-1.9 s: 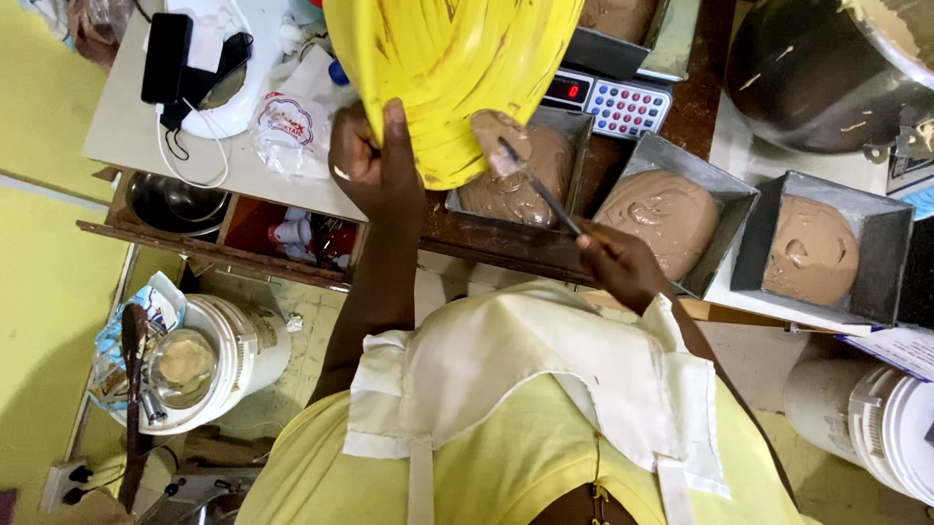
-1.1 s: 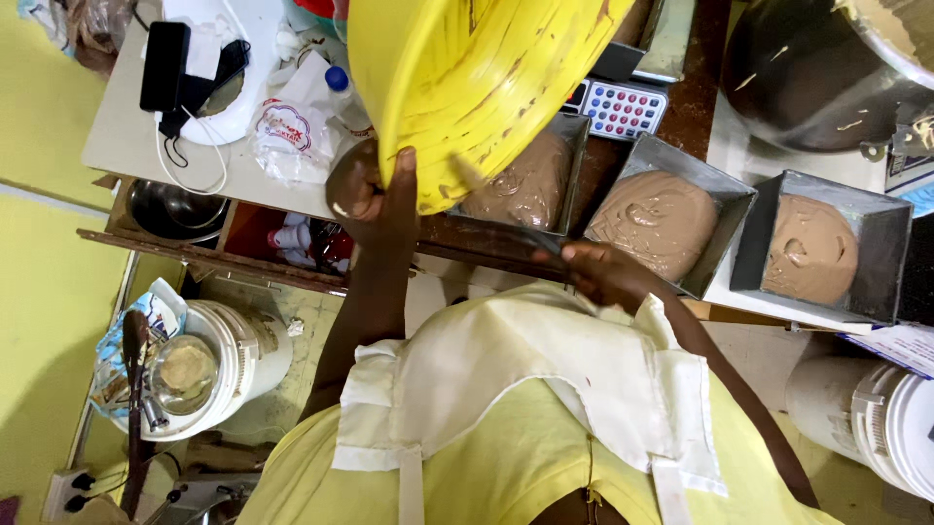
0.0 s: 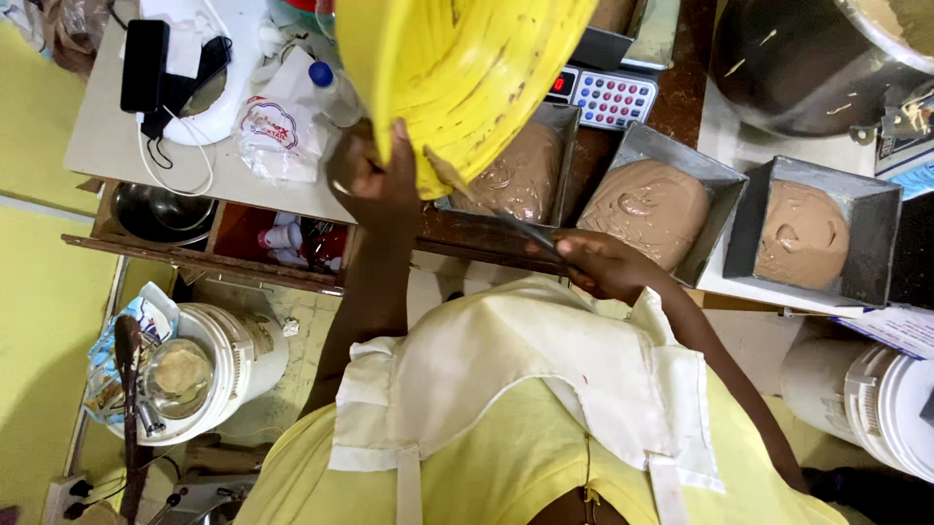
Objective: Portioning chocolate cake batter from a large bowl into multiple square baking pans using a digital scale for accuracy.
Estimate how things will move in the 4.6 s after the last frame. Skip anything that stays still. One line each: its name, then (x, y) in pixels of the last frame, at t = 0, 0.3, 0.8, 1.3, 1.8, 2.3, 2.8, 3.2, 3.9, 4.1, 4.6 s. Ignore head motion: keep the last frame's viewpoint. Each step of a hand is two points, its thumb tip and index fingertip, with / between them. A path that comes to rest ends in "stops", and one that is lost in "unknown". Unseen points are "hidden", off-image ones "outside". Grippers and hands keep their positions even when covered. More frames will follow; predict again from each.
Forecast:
yellow plastic bowl: (455, 66) (486, 84) (485, 87) (514, 94) (502, 89) (507, 91) (505, 98) (438, 71) (429, 60) (401, 58) (392, 62)
spatula with dark handle: (496, 209) (567, 137) (620, 107) (584, 52) (561, 95) (570, 111) (606, 62) (530, 136) (483, 167) (542, 202) (598, 162)
left hand: (390, 120)/(395, 152) (404, 148)/(395, 193) (399, 150)/(391, 188) (413, 138)/(393, 177) (364, 129)/(350, 170) (374, 127)/(359, 167) (380, 118)/(361, 150) (328, 67)/(323, 111) (319, 42)/(321, 89) (290, 56)/(294, 83) (286, 82)/(286, 122)
right hand: (561, 242)/(542, 251) (613, 196)/(614, 204) (654, 169)/(649, 155) (633, 128)/(636, 91) (626, 150)/(609, 145) (626, 163)/(622, 151) (664, 130)/(666, 98) (597, 201)/(593, 176) (541, 232)/(533, 194) (583, 253)/(573, 217) (619, 232)/(622, 205)

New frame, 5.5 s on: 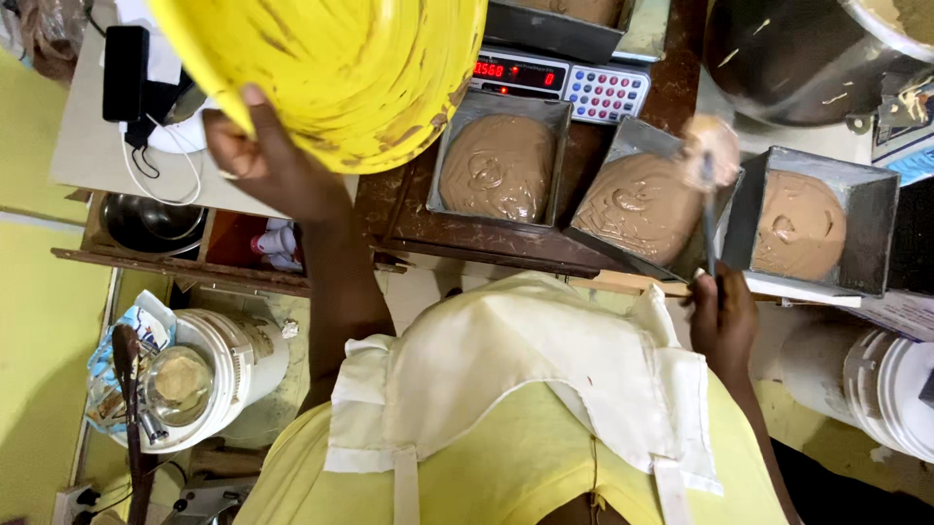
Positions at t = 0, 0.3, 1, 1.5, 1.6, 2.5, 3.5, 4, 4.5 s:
yellow plastic bowl: (328, 61) (318, 52) (394, 79) (455, 87) (456, 82) (509, 73) (476, 75) (402, 95) (449, 97)
spatula with dark handle: (709, 204) (710, 241) (500, 191) (494, 199) (487, 209) (497, 185) (502, 175) (520, 220) (517, 133)
left hand: (253, 99)/(263, 124) (226, 91)/(238, 120) (306, 97)/(310, 104) (406, 130)/(391, 175) (396, 122)/(394, 133) (370, 126)/(362, 162) (385, 136)/(375, 177) (285, 143)/(296, 183) (361, 163)/(351, 211)
right hand: (706, 276)/(699, 273) (712, 293)/(719, 284) (562, 249)/(549, 216) (552, 249)/(532, 230) (553, 252)/(570, 280) (573, 237)/(561, 213) (562, 222)/(546, 217) (589, 258)/(576, 254) (558, 178)/(567, 178)

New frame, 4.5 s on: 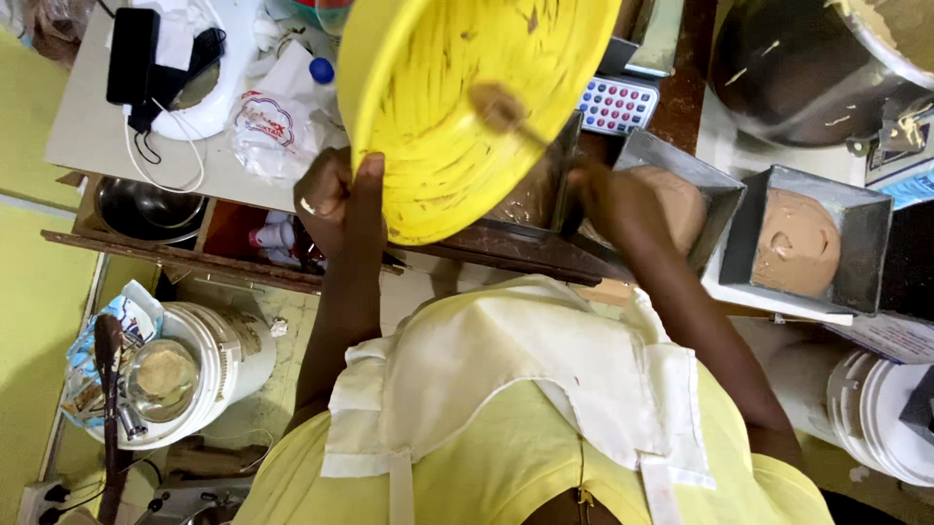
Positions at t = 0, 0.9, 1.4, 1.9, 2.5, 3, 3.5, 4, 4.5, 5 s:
yellow plastic bowl: (470, 90) (395, 57) (402, 48) outside outside outside outside outside (480, 41) outside
spatula with dark handle: (528, 134) (484, 29) (510, 35) (514, 133) (490, 158) (574, 119) (604, 117) (667, 93) (740, 4) (621, 99)
left hand: (378, 150)/(364, 199) (271, 49)/(268, 103) (285, 38)/(262, 87) outside/(237, 42) outside (317, 15)/(314, 16) (276, 26)/(274, 27) (258, 38)/(253, 14) (303, 48)/(322, 28) (287, 47)/(296, 37)
right hand: (568, 180)/(575, 182) (555, 104)/(548, 73) (576, 107)/(573, 83) (598, 208)/(566, 163) (548, 215)/(541, 180) (596, 190)/(600, 158) (614, 176)/(615, 160) (666, 172)/(645, 149) (749, 95)/(729, 82) (643, 160)/(639, 150)

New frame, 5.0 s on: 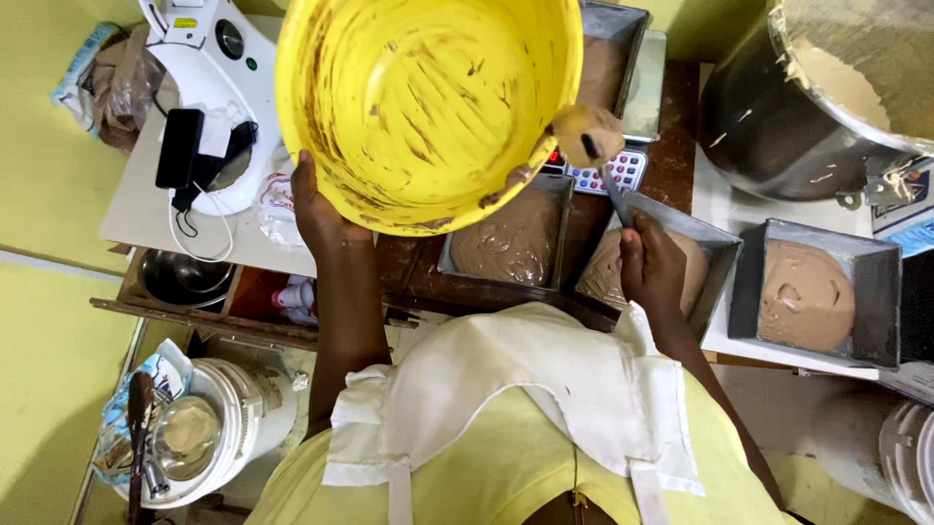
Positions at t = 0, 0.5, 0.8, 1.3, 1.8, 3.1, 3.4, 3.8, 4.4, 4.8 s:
yellow plastic bowl: (429, 96) (408, 81) (439, 88) (419, 86) (359, 104) (440, 115) (449, 119) (474, 126) stops
spatula with dark handle: (604, 175) (573, 217) (602, 152) (550, 170) (611, 65) (539, 222) (528, 235) (553, 191) (517, 216) (526, 225)
left hand: (305, 150)/(313, 141) (288, 126)/(294, 133) (354, 146)/(356, 173) (391, 138)/(393, 161) (280, 158)/(293, 196) (338, 156)/(335, 188) (357, 175)/(346, 217) (359, 171)/(346, 210) (391, 184)/(373, 225) (390, 190)/(371, 232)
right hand: (629, 229)/(626, 219) (608, 252)/(610, 235) (641, 220)/(636, 191) (597, 236)/(588, 249) (636, 130)/(640, 113) (590, 262)/(577, 257) (580, 272)/(569, 272) (604, 238)/(598, 216) (572, 256)/(565, 261) (579, 268)/(573, 272)

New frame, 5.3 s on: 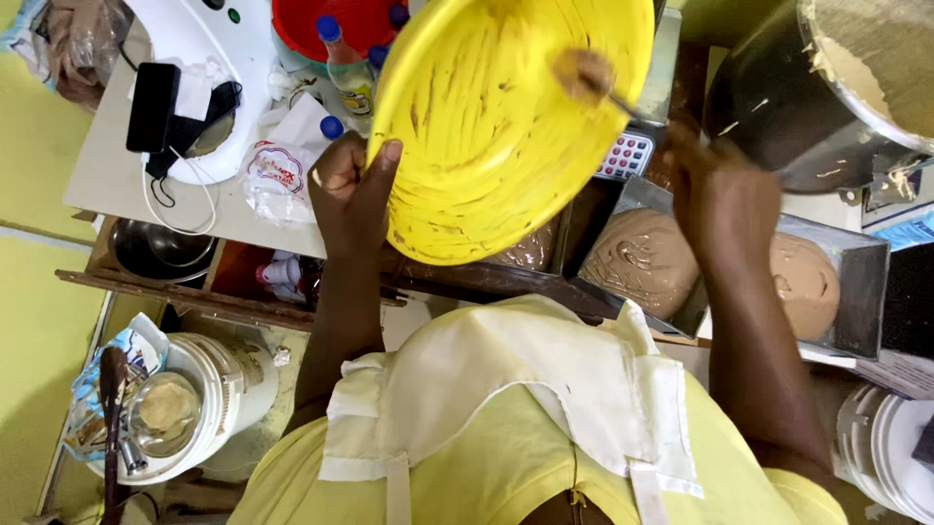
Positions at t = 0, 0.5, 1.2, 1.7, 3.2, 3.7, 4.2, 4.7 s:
yellow plastic bowl: (508, 117) (511, 130) (399, 82) (405, 92) (347, 87) (559, 66) hidden hidden
spatula with dark handle: (619, 102) (573, 67) (598, 171) (530, 236) (600, 198) (696, 198) (665, 192) (649, 209)
left hand: (392, 146)/(365, 188) (397, 118)/(377, 156) (293, 92)/(289, 137) (303, 108)/(300, 144) (254, 128)/(245, 123) (372, 98)/(378, 80) unknown
right hand: (672, 158)/(671, 126) (659, 127)/(653, 87) (645, 245)/(640, 204) (582, 282)/(578, 254) (623, 255)/(610, 261) (684, 267)/(666, 271) (660, 263)/(645, 257) (646, 277)/(635, 271)

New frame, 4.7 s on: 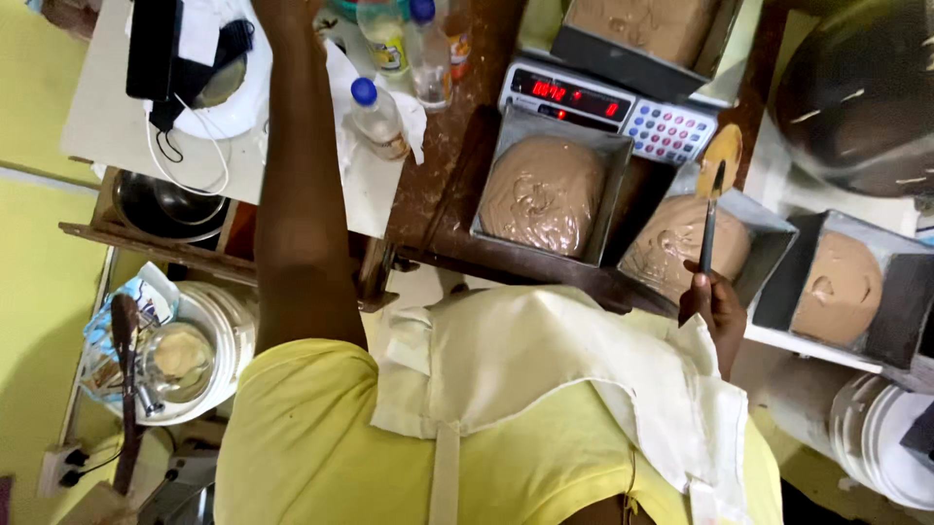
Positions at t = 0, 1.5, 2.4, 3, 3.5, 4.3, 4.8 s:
spatula with dark handle: (712, 201) (603, 203) (506, 232) (510, 220) (524, 206) (495, 224) (496, 224)
square metal baking pan: (549, 187) (530, 209) (522, 203) (519, 201) (521, 208) (522, 200) (501, 205)
left hand: outside (484, 261)/(480, 261) (481, 268)/(470, 243) (503, 275)/(480, 271) (458, 234)/(467, 200) (486, 244)/(478, 231) (442, 245)/(408, 205)
right hand: (698, 275)/(685, 266) (580, 253)/(590, 270) (553, 284)/(543, 261) (553, 265)/(539, 242) (560, 252)/(541, 227) (535, 269)/(520, 245) (543, 267)/(534, 249)

